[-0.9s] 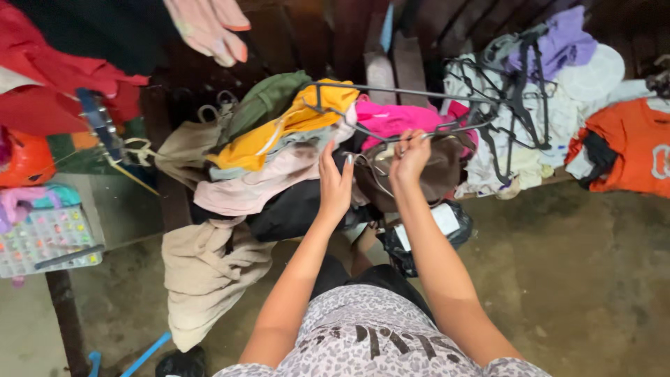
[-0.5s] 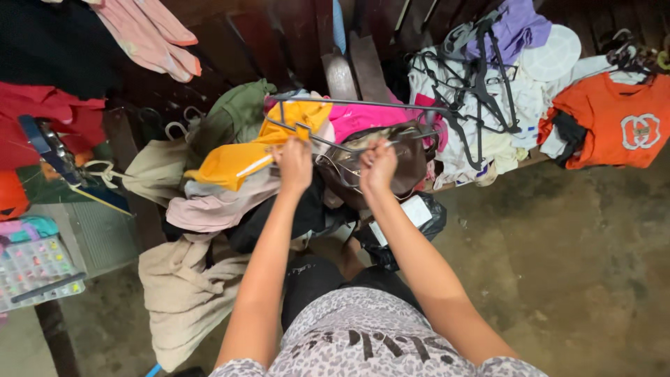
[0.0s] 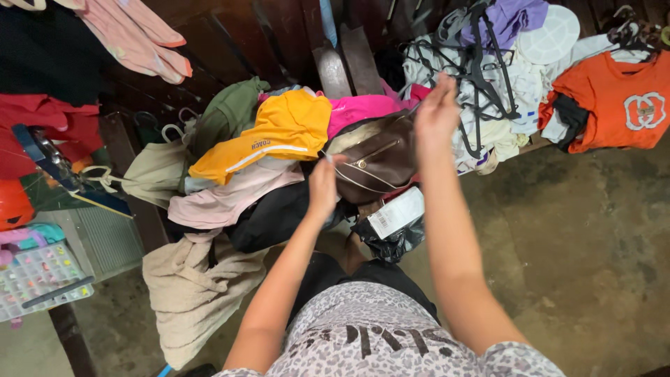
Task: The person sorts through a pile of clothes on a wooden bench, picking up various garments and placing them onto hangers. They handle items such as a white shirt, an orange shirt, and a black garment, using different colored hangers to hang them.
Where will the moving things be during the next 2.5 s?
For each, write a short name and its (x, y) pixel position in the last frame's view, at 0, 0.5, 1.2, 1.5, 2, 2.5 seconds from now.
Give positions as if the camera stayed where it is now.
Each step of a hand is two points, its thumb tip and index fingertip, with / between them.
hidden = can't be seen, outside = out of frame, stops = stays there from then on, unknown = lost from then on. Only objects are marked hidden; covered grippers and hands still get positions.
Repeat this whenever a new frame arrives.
yellow garment with white stripe: (270, 134) (258, 141) (168, 192) stops
olive green garment: (226, 115) (226, 115) (240, 120) (217, 133) (224, 152) (228, 168)
dusky pink hanger: hidden hidden (199, 132) (214, 122) (292, 109) (271, 145)
left hand: (328, 159)/(341, 158) (216, 153)/(214, 148) (229, 178)/(211, 167) (216, 173)/(212, 167) (218, 196)/(219, 196) (198, 187)/(184, 175)
right hand: (447, 89)/(443, 82) (289, 127)/(285, 115) (236, 161)/(223, 153) (221, 156)/(200, 146) (276, 86)/(271, 92) (247, 135)/(243, 129)

